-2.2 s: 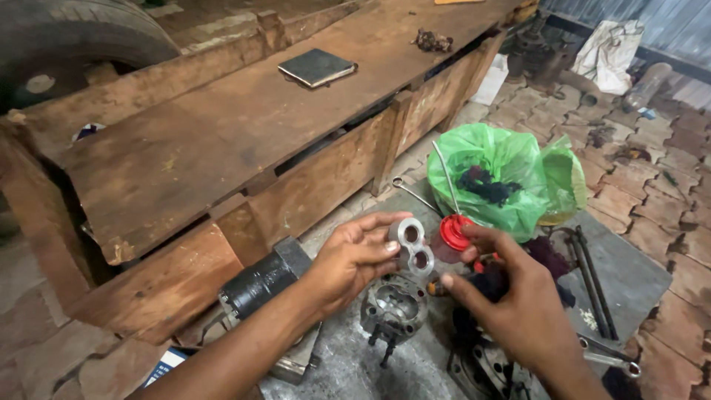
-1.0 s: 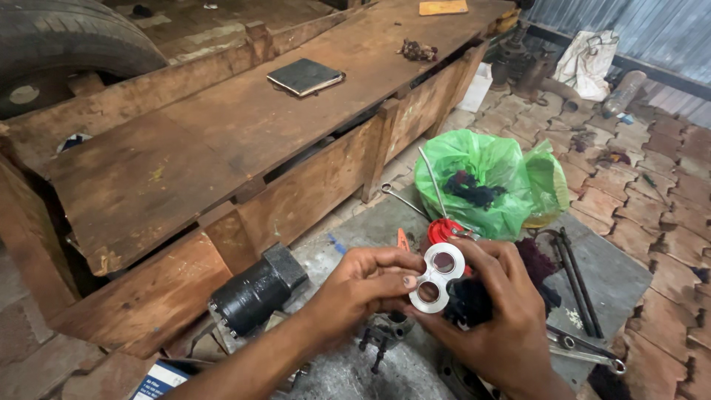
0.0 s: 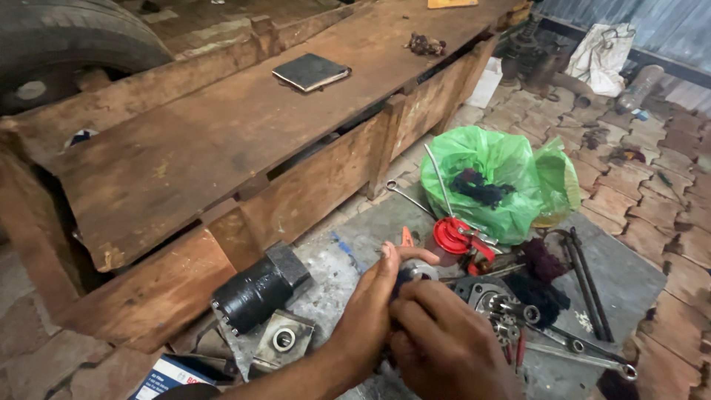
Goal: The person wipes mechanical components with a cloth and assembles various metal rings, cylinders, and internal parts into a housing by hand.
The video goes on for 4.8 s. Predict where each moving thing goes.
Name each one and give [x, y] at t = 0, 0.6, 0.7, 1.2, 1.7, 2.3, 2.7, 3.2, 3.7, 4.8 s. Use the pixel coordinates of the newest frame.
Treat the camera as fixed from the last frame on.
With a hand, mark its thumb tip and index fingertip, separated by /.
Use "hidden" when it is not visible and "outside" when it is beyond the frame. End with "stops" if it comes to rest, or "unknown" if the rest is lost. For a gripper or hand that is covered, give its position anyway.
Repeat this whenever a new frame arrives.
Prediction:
silver figure-eight bushing block: [413, 273] [395, 271] [396, 272] [405, 262] [405, 271] [417, 281] [410, 293] [418, 269] [419, 266] [400, 285]
dark wiping cloth: [400, 287] [440, 348] [436, 337] [444, 316] [444, 283] [451, 299] [448, 309] [455, 295] [452, 293] [462, 288]
left hand: [381, 243]/[433, 259] [365, 235]/[410, 237] [367, 239]/[408, 239] [397, 243]/[414, 246] [392, 252]/[399, 240] [412, 280]/[410, 256] [420, 286]/[406, 267] [420, 291]/[410, 254] [418, 281]/[418, 256] [404, 252]/[418, 270]
right hand: [397, 330]/[396, 316] [398, 334]/[416, 269] [399, 318]/[410, 265] [411, 302]/[414, 259] [407, 314]/[399, 229] [415, 322]/[413, 246] [410, 333]/[408, 254] [415, 320]/[415, 245] [408, 310]/[423, 239] [427, 277]/[421, 272]

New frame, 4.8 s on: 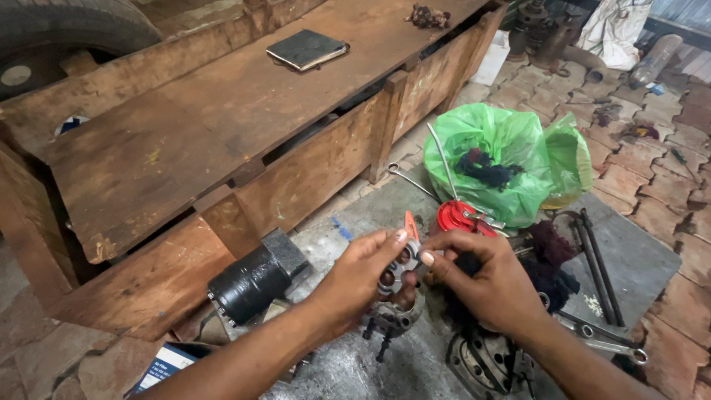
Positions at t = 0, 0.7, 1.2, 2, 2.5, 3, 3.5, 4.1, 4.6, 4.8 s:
silver figure-eight bushing block: [398, 269] [399, 256] [411, 248] [421, 246] [424, 247] [437, 240] [446, 232] [446, 238] [440, 242] [437, 242]
dark wiping cloth: [463, 272] [464, 276] [464, 296] [458, 296] [459, 298] [469, 296] [475, 296] [474, 298] [470, 300] [468, 302]
black curved rubber seal: [396, 267] [397, 254] [401, 248] [409, 247] [414, 246] [412, 236] [407, 232] [437, 237] [432, 241] [429, 242]
left hand: [402, 235]/[417, 253] [421, 276]/[407, 239] [418, 273]/[421, 230] [408, 255]/[416, 250] [401, 250]/[412, 244] [392, 235]/[411, 227] [387, 232]/[405, 227] [400, 243]/[411, 227] [407, 251]/[410, 230] [410, 256]/[412, 226]
right hand: [426, 260]/[421, 255] [431, 259]/[422, 250] [433, 259]/[425, 251] [431, 262]/[426, 253] [434, 255]/[428, 249] [460, 236]/[453, 238] [476, 227]/[471, 236] [476, 225]/[473, 237] [468, 228]/[474, 238] [464, 230]/[470, 241]

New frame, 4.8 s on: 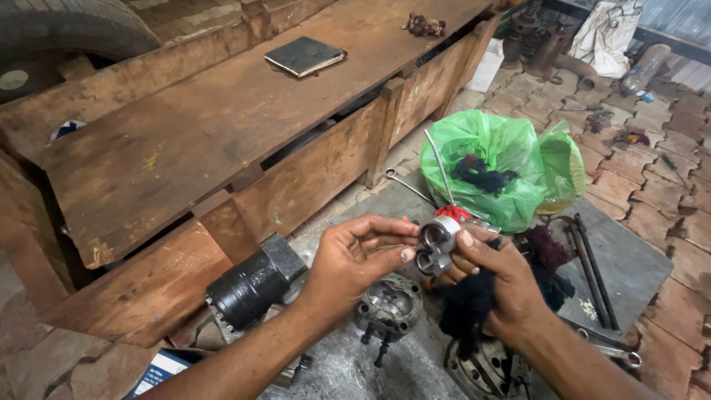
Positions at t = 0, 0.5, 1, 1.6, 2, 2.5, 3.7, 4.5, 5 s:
silver figure-eight bushing block: [437, 244] [427, 257] [433, 263] [419, 249] [415, 241] [411, 246] [419, 263] [414, 261] [408, 260]
dark wiping cloth: [468, 303] [462, 312] [468, 311] [643, 243] [651, 334] [623, 372] [535, 275] [522, 293] [513, 291]
black curved rubber seal: [429, 244] [423, 257] [430, 262] [415, 247] [412, 239] [407, 245] [415, 263] [411, 260] [405, 259]
thin bluish seal ring: hidden hidden hidden hidden [554, 349] hidden hidden [451, 280] [460, 254]
left hand: [411, 258]/[412, 229] [413, 260]/[428, 247] [415, 273]/[428, 249] [403, 258]/[417, 241] [401, 249]/[414, 235] [397, 248]/[407, 236] [411, 257]/[419, 255] [406, 251]/[415, 252] [406, 256]/[413, 250]
right hand: [463, 234]/[469, 244] [455, 242]/[455, 255] [463, 238]/[465, 262] [670, 179]/[669, 178] [589, 306]/[580, 296] [560, 344]/[570, 323] [501, 249]/[508, 250] [488, 250]/[484, 257] [475, 251]/[474, 264]

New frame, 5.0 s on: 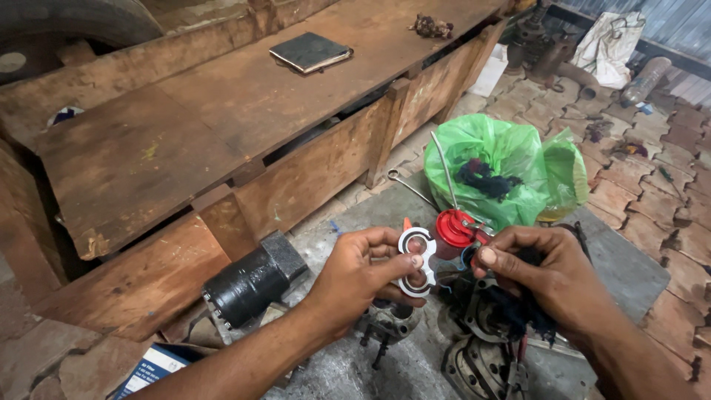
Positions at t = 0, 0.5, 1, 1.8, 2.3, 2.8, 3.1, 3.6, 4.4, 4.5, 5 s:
silver figure-eight bushing block: [417, 262] [398, 258] [382, 261] [387, 260] [389, 267] [414, 282] [419, 285] [402, 262] [391, 259] [392, 262] [390, 291]
dark wiping cloth: [522, 298] [482, 323] hidden hidden [486, 307] [483, 281] [482, 276] [491, 281] [498, 293] [498, 295] [503, 303]
black curved rubber seal: [413, 261] [395, 257] [377, 265] [379, 264] [384, 266] [410, 280] [416, 283] [399, 261] [388, 258] [389, 261] [389, 288]
thin bluish seal ring: [469, 258] [429, 284] [400, 292] [394, 294] hidden hidden hidden hidden hidden hidden hidden
left hand: [415, 258]/[421, 252] [399, 249]/[411, 238] [381, 235]/[402, 238] [393, 239]/[403, 245] [385, 236]/[410, 240] [405, 267]/[426, 248] [407, 290]/[434, 255] [398, 265]/[415, 235] [387, 259]/[404, 224] [388, 259]/[404, 228] [397, 282]/[398, 280]
right hand: [484, 255]/[482, 268] [436, 287]/[442, 299] [404, 302]/[409, 302] [402, 299]/[420, 306] [455, 268]/[458, 276] [444, 281]/[451, 286] [445, 274]/[452, 273] [447, 293]/[456, 291] [405, 392]/[401, 388] [406, 387]/[404, 380] [466, 312]/[478, 297]

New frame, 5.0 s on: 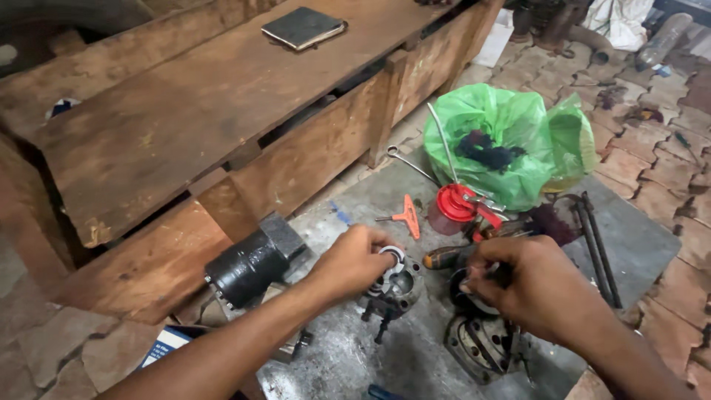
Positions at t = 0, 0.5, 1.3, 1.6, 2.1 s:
silver figure-eight bushing block: [387, 267] [400, 271] [386, 278] stops
dark wiping cloth: [500, 274] [500, 255] [388, 205] [408, 240] [406, 239]
left hand: [395, 259]/[397, 257] [407, 259]/[403, 241] [375, 196]/[404, 211] [412, 245]/[420, 227] [409, 229]/[416, 237]
right hand: [463, 285]/[475, 270] [456, 262]/[471, 259] [441, 236]/[444, 228] [426, 253]/[431, 231] [458, 210]/[445, 226]

